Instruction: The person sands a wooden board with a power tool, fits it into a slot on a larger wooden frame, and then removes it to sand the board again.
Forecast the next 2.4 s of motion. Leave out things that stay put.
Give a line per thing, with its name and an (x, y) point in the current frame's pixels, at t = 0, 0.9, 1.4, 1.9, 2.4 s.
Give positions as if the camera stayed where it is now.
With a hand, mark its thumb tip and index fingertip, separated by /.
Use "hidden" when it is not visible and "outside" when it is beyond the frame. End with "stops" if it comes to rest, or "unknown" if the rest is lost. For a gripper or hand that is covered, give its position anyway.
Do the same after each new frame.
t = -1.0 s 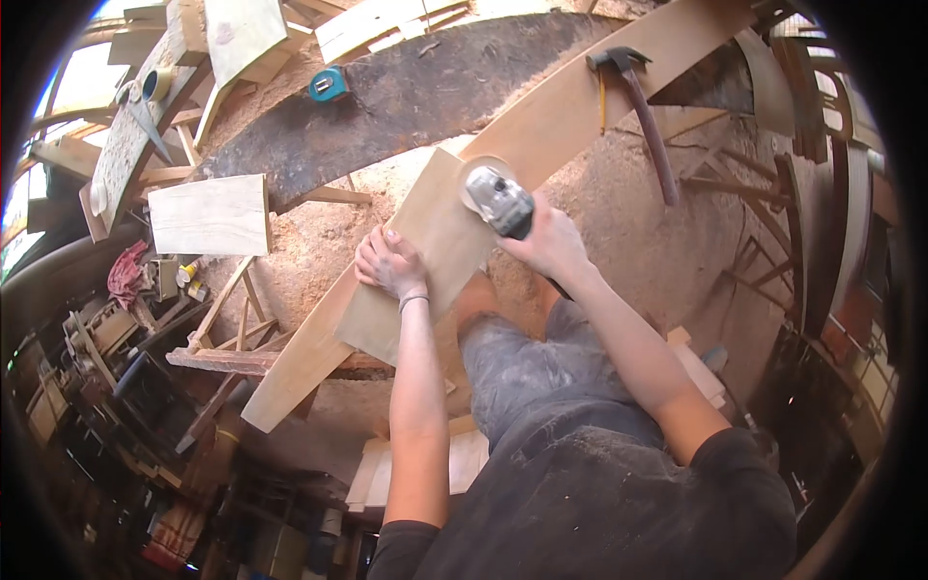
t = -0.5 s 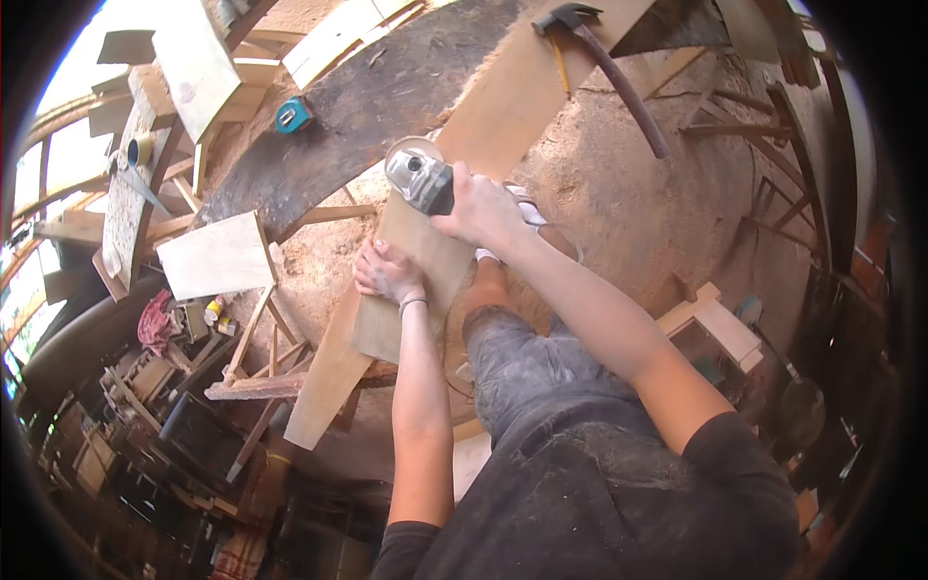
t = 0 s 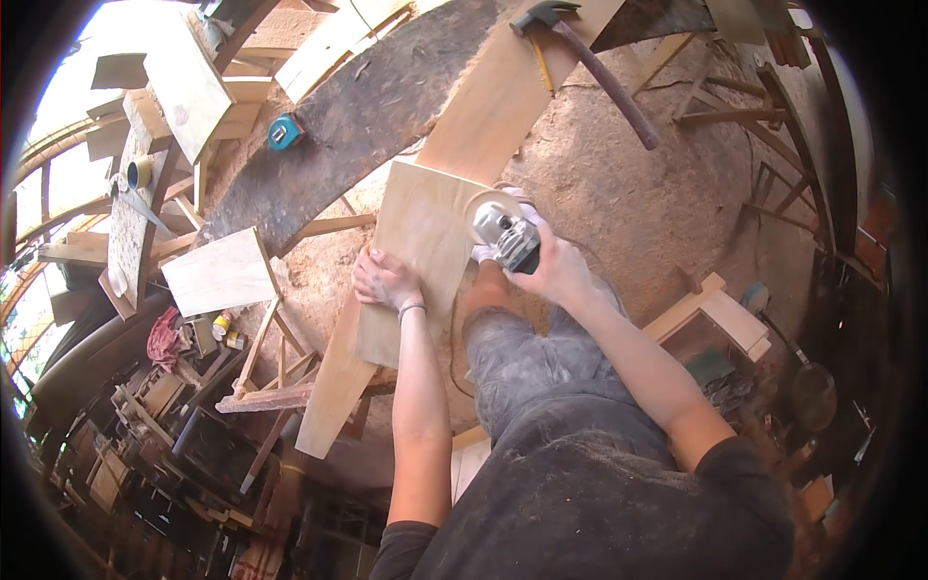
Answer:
green and silver angle grinder: (509, 238) (502, 223) (589, 235) (640, 312) (467, 197)
left hand: (376, 251)/(366, 249) (376, 251)/(365, 249) (384, 253)/(359, 249) (608, 405)/(596, 392) (590, 298)/(585, 255)
right hand: (512, 271)/(538, 232) (506, 259)/(533, 223) (576, 262)/(607, 233) (655, 269)/(626, 262) (481, 146)/(435, 207)

